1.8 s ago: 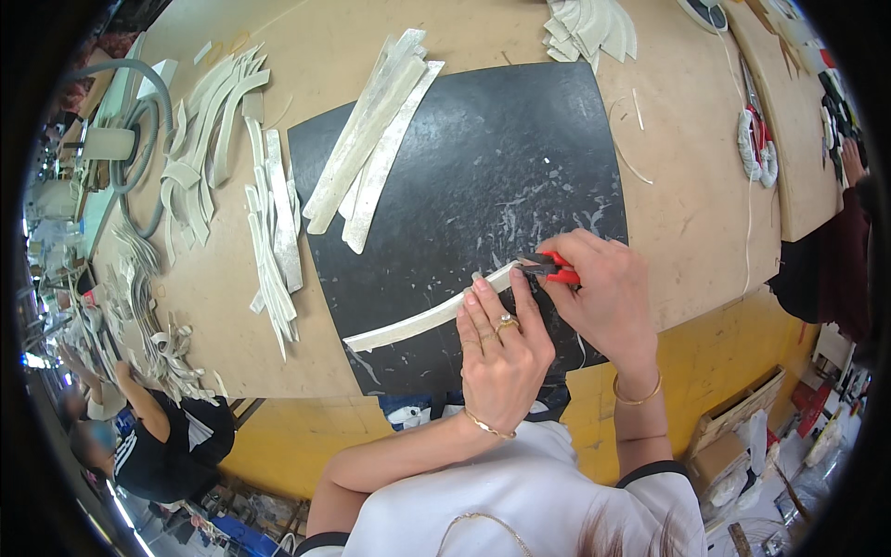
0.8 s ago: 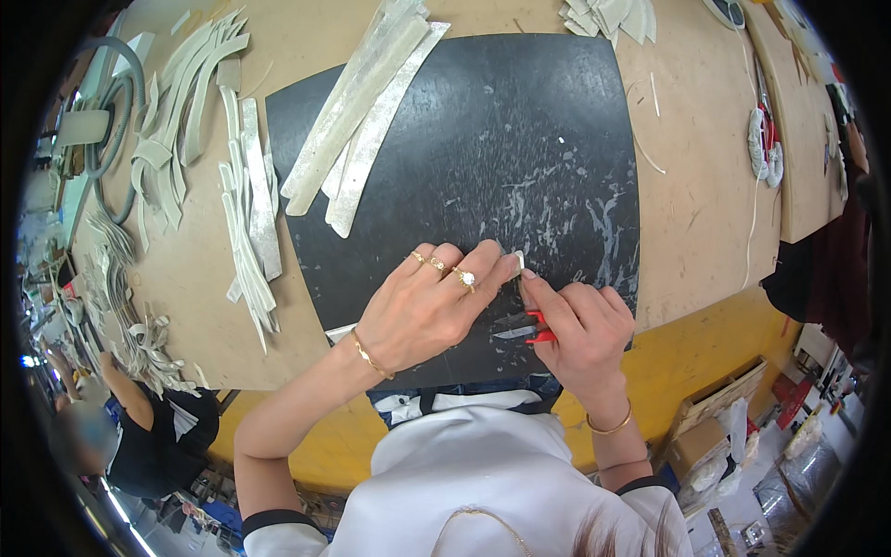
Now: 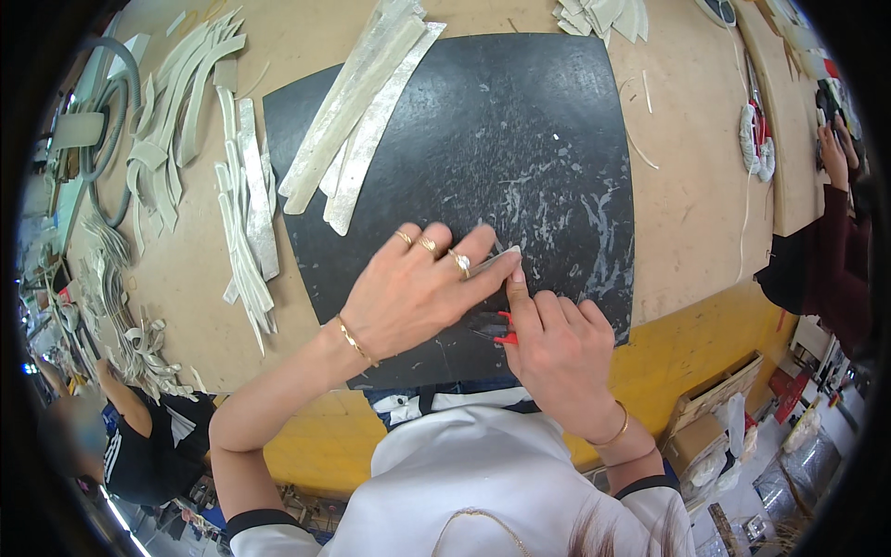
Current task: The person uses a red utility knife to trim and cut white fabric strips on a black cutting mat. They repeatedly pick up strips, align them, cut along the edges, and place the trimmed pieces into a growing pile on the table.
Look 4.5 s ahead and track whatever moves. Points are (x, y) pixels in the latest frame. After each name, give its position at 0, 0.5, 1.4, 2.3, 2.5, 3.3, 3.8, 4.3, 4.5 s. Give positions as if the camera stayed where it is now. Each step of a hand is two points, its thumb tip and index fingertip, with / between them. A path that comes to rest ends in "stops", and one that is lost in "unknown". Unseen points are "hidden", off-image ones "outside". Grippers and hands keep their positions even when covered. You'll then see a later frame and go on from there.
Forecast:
red-handled thread snips: (505, 329) (578, 325) (642, 328) (475, 306) (467, 322) (447, 315) (594, 342) (766, 313) (799, 246)
white fabric strip: (439, 291) (446, 281) (474, 303) (465, 319) (463, 317) (450, 301) (461, 313) (443, 250) (442, 253)
thin white tape: (518, 259) (531, 253) (515, 275) (449, 242) (447, 246) (445, 241) (506, 316) (618, 289) (565, 267)
left hand: (463, 283)/(507, 257) (457, 247)/(481, 207) (483, 318)/(453, 263) (400, 286)/(403, 251) (398, 285)/(404, 251) (395, 281)/(412, 246) (425, 345)/(406, 291) (450, 316)/(417, 255) (449, 319)/(417, 259)
right hand: (520, 327)/(514, 275) (557, 325)/(572, 284) (607, 317)/(632, 311) (469, 284)/(439, 250) (466, 292)/(432, 261) (472, 298)/(435, 260) (547, 358)/(571, 325) (755, 294)/(754, 263) (784, 233)/(791, 236)

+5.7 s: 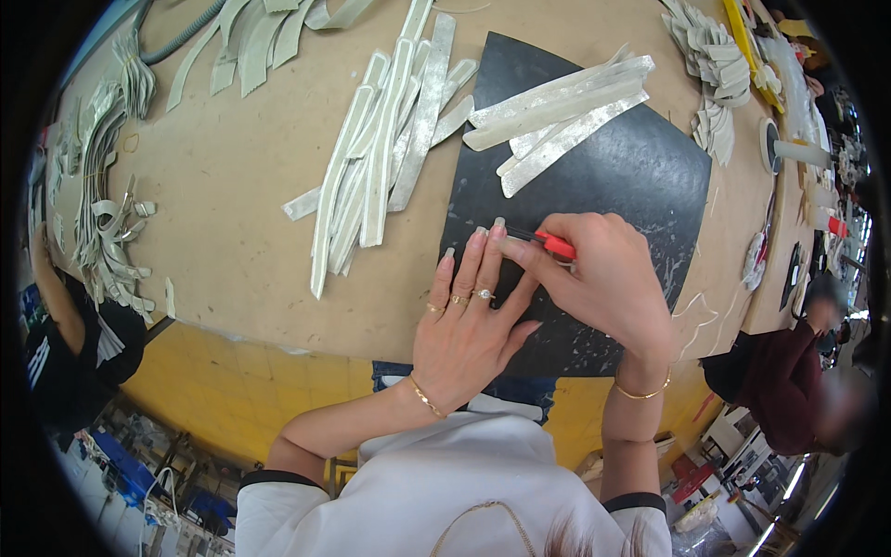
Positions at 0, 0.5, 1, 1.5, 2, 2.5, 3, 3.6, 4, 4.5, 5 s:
red-handled thread snips: (548, 244) (645, 291) (634, 287) (598, 284) (545, 245) (564, 258) (552, 261) (673, 317) (610, 281) (575, 276) (589, 282)
white fabric strip: (536, 262) (546, 262) (543, 264) (527, 261) (505, 241) (495, 230) (504, 235) (528, 242) (520, 246) (514, 252) (516, 256)
thin white tape: (695, 317) (601, 278) (593, 278) (694, 310) (672, 316) (685, 315) (673, 308) (642, 314) (691, 360) (687, 351) (706, 345)
left hand: (532, 320)/(528, 272) (538, 329)/(504, 243) (536, 320)/(499, 238) (521, 318)/(515, 249) (502, 305)/(513, 241) (495, 296)/(503, 231) (496, 295)/(518, 233) (501, 297)/(509, 234) (520, 309)/(535, 250) (524, 320)/(534, 260) (525, 325)/(538, 271)
right hand: (523, 250)/(559, 265) (610, 283)/(620, 291) (607, 278)/(614, 291) (589, 284)/(592, 281) (549, 256)/(560, 256) (557, 275)/(574, 263) (545, 268)/(569, 267) (664, 315)/(663, 330) (598, 286)/(615, 276) (586, 284)/(594, 273) (568, 288)/(590, 283)

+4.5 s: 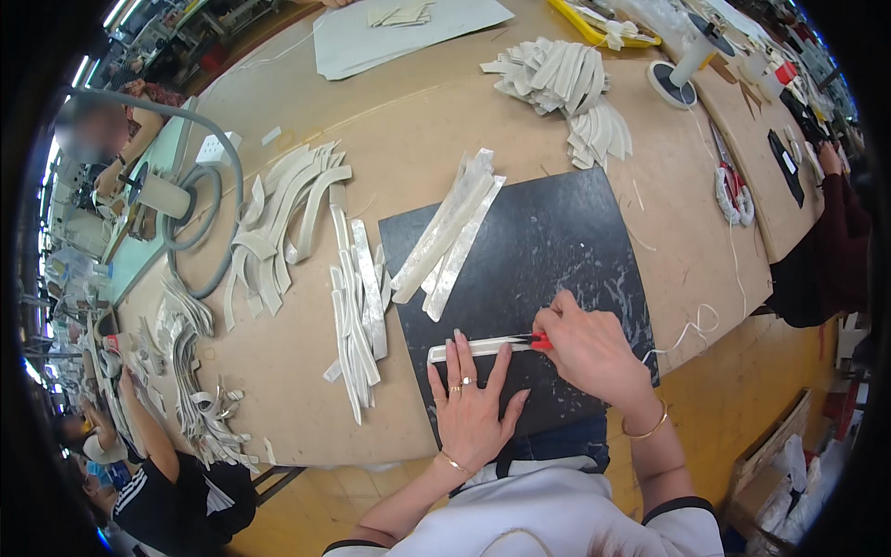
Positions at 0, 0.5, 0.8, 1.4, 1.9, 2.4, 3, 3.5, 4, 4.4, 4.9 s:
red-handled thread snips: (537, 341) (541, 342) (513, 341) (626, 323) (622, 327) (621, 336) (622, 334) (619, 334) (611, 336) (629, 331) (677, 212)
white fabric strip: (487, 347) (493, 348) (492, 350) (509, 349) (504, 350) (504, 348) (506, 348) (501, 350) (503, 350) (501, 350) (529, 351)
thin white tape: (677, 341) (676, 328) (664, 336) (582, 330) (583, 333) (583, 336) (586, 332) (586, 332) (587, 334) (595, 334) (622, 277)
left hand: (522, 392)/(504, 345) (527, 395)/(513, 351) (528, 395)/(513, 351) (516, 393)/(482, 346) (528, 388)/(507, 344) (534, 385)/(523, 338) (544, 385)/(540, 337) (546, 384)/(557, 341) (546, 387)/(564, 339) (551, 384)/(571, 337) (564, 367)/(551, 313)
right hand: (551, 342)/(552, 331) (522, 355)/(547, 341) (514, 344)/(528, 339) (599, 327)/(619, 334) (598, 328)/(618, 336) (597, 339)/(614, 341) (598, 335)/(612, 335) (597, 337)/(612, 337) (596, 339)/(612, 336) (613, 336)/(630, 332) (664, 222)/(680, 199)

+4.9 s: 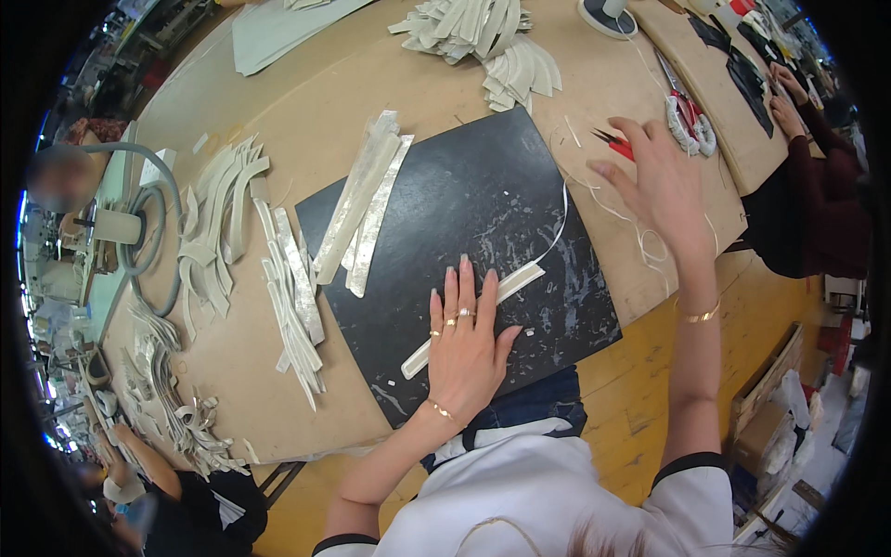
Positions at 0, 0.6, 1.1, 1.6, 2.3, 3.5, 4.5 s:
red-handled thread snips: (620, 145) (573, 291) (575, 287) (578, 288) (575, 297) (560, 280) (568, 281)
white fabric strip: (471, 315) (470, 321) (469, 323) (471, 324) hidden (486, 321) (262, 361)
left hand: (512, 327)/(488, 272) (549, 338)/(535, 287) stops
right hand: (605, 157)/(622, 130) (557, 296)/(559, 268) (554, 290)/(551, 262) (556, 287)/(556, 260) (567, 287)/(563, 257) (554, 284)/(556, 257) (547, 274)/(556, 248)

